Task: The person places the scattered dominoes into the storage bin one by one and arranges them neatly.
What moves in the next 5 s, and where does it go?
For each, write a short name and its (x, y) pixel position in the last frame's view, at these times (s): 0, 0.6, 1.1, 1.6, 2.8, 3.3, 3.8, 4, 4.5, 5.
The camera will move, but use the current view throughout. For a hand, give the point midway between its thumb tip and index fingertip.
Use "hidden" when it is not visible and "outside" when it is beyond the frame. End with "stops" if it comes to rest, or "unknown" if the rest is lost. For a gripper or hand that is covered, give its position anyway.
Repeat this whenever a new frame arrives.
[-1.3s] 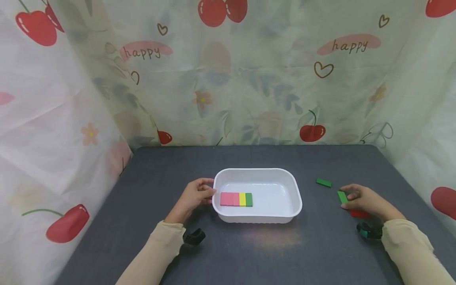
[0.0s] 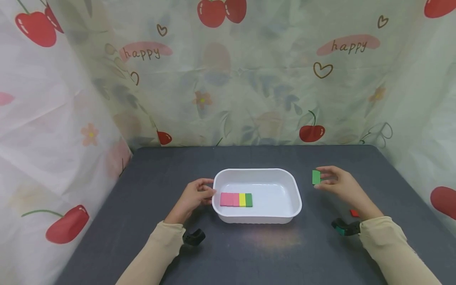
light green domino: (316, 177) (285, 182) (269, 189) (262, 192) (259, 198) stops
right hand: (311, 176) (283, 180) (268, 187) (261, 191) (259, 197) stops

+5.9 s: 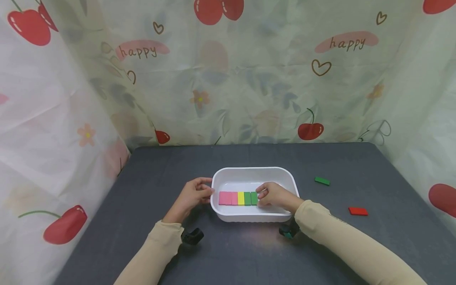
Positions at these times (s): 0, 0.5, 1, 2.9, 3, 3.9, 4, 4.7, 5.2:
dark green domino: (323, 180) (323, 180) (323, 180) (319, 179) (319, 179) (320, 181) (319, 180) (310, 163) (286, 166)
right hand: (256, 197) (256, 197) (260, 182) (315, 179) (315, 179) (315, 180) (315, 179) (305, 163) (283, 166)

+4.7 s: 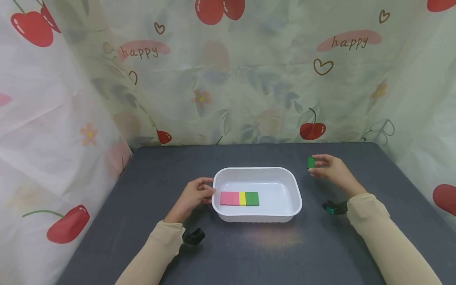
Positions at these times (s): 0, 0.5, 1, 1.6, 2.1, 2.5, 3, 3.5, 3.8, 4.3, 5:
dark green domino: (311, 163) (287, 166) (267, 185) (262, 194) (262, 197) stops
right hand: (306, 163) (284, 166) (266, 185) (263, 193) (263, 197) stops

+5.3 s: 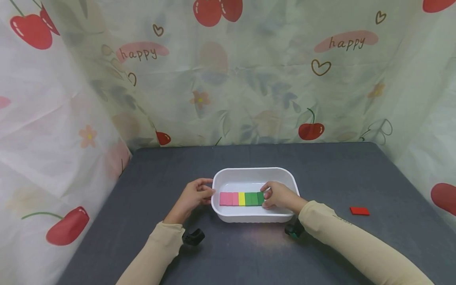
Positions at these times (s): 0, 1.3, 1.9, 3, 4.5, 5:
red domino: (359, 211) (359, 211) (359, 211) (353, 209) (343, 197) (314, 184)
right hand: (261, 198) (318, 175) (348, 198) (347, 208) (337, 197) (309, 183)

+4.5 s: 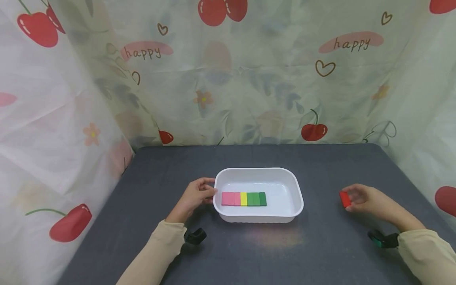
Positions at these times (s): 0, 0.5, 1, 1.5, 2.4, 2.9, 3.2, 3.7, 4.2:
red domino: (346, 199) (317, 185) (287, 186) (272, 192) (269, 194) (270, 196) stops
right hand: (340, 199) (312, 184) (285, 185) (271, 191) (267, 193) (270, 197) stops

